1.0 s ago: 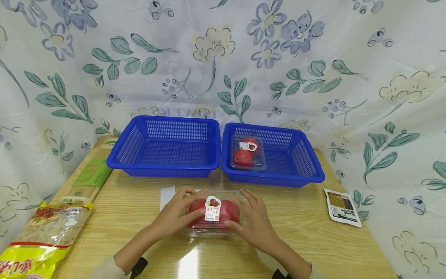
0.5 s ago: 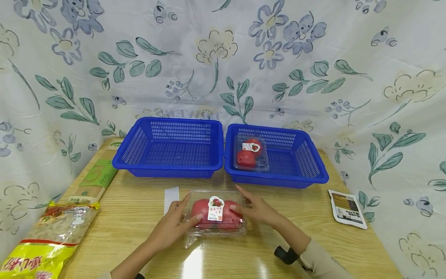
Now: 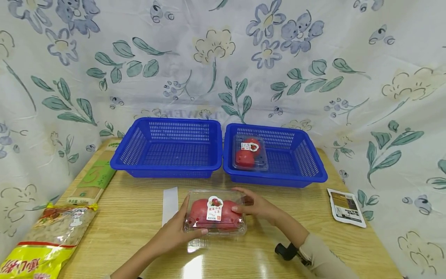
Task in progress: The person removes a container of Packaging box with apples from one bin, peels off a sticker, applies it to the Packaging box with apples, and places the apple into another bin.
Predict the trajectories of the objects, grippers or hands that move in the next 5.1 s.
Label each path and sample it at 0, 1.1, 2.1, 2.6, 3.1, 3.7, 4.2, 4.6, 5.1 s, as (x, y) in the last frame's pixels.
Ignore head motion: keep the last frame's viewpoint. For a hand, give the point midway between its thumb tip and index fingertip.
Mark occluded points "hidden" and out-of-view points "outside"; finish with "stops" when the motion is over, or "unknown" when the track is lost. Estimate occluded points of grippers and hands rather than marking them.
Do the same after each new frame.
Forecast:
clear plastic box of apples: (215, 213) (215, 222) (218, 222) (221, 227) (230, 213) (271, 154) (280, 141) (285, 142) (285, 146)
left hand: (192, 211) (192, 217) (194, 213) (197, 213) (197, 198) (218, 170) (228, 162) stops
right hand: (228, 199) (229, 218) (234, 216) (233, 221) (246, 210) (282, 160) (289, 143) stops

